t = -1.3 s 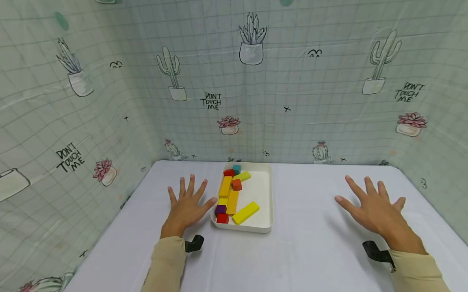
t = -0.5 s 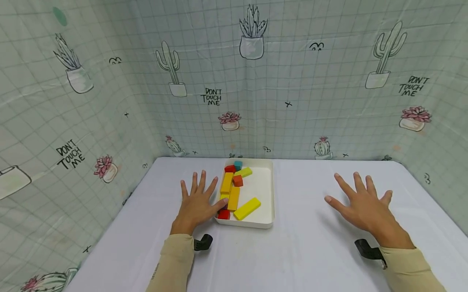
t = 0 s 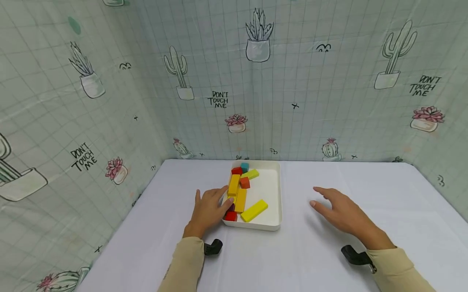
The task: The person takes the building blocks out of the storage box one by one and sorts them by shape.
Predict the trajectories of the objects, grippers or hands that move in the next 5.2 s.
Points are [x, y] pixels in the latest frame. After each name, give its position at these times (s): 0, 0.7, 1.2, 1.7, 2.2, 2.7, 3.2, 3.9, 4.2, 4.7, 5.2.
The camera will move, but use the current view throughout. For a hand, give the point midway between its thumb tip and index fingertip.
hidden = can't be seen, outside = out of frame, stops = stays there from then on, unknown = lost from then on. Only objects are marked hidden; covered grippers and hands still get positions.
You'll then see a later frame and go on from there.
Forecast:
right hand: [311, 194] [277, 192] [264, 188] [256, 192] [256, 202] [257, 206] [259, 208] [261, 206] [260, 205] [259, 202] [260, 197]

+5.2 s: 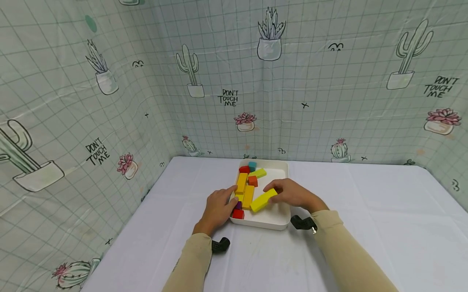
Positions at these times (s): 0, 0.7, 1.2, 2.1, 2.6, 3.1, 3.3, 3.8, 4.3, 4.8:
long bright yellow block: [264, 200] [265, 190] [271, 189] [296, 180] [303, 181] [307, 182] stops
right hand: [268, 195] [269, 186] [273, 186] [300, 178] [309, 178] [312, 179] [313, 179] [314, 178] [315, 179] [319, 178]

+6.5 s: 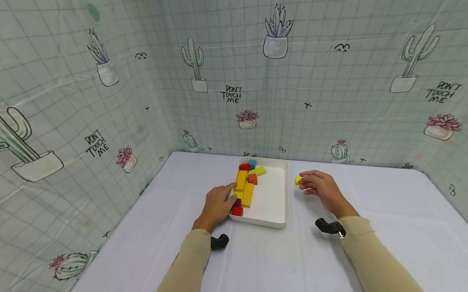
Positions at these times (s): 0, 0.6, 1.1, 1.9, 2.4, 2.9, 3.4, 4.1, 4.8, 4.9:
long orange-yellow block: [247, 195] [247, 195] [247, 195] [247, 195] [248, 198] [249, 198] [251, 196] [253, 196] [255, 188] [257, 185]
right hand: [302, 174] [276, 170] [259, 181] [254, 190] [250, 194] [252, 195] [255, 192] [255, 190] [259, 179] [260, 175]

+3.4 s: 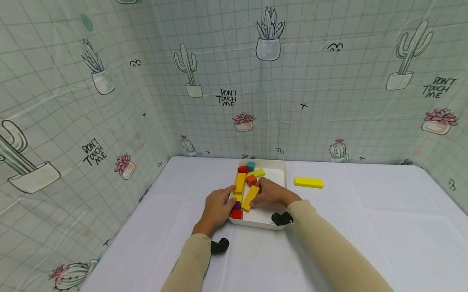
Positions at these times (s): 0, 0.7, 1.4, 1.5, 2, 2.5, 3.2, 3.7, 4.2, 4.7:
long orange-yellow block: [250, 198] [252, 198] [254, 191] [256, 187] [263, 183] [276, 185] [293, 182] [306, 183] [316, 189] [310, 190]
right hand: [253, 194] [253, 192] [257, 181] [259, 177] [269, 175] [282, 177] [300, 177] [314, 181] [322, 186] [317, 186]

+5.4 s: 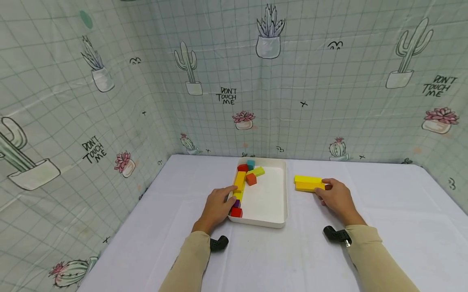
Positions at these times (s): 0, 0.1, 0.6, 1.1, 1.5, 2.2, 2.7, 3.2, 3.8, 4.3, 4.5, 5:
right hand: [319, 185] [319, 184] [318, 186] [318, 185] [322, 182] [296, 177] [268, 176] [253, 180] [246, 180] [242, 185] stops

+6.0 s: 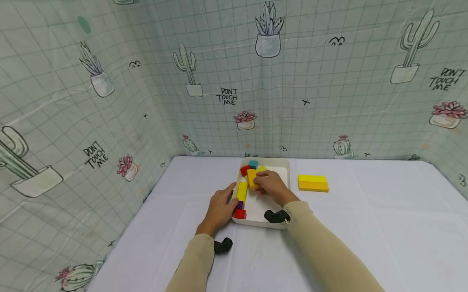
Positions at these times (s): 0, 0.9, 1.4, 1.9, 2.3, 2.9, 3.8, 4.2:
long orange-yellow block: [254, 179] [265, 172] [278, 174] [290, 177] [303, 181] [314, 189] [317, 193] [316, 192]
right hand: [255, 177] [270, 167] [285, 168] [299, 170] [309, 172] [321, 180] [328, 186] [327, 188]

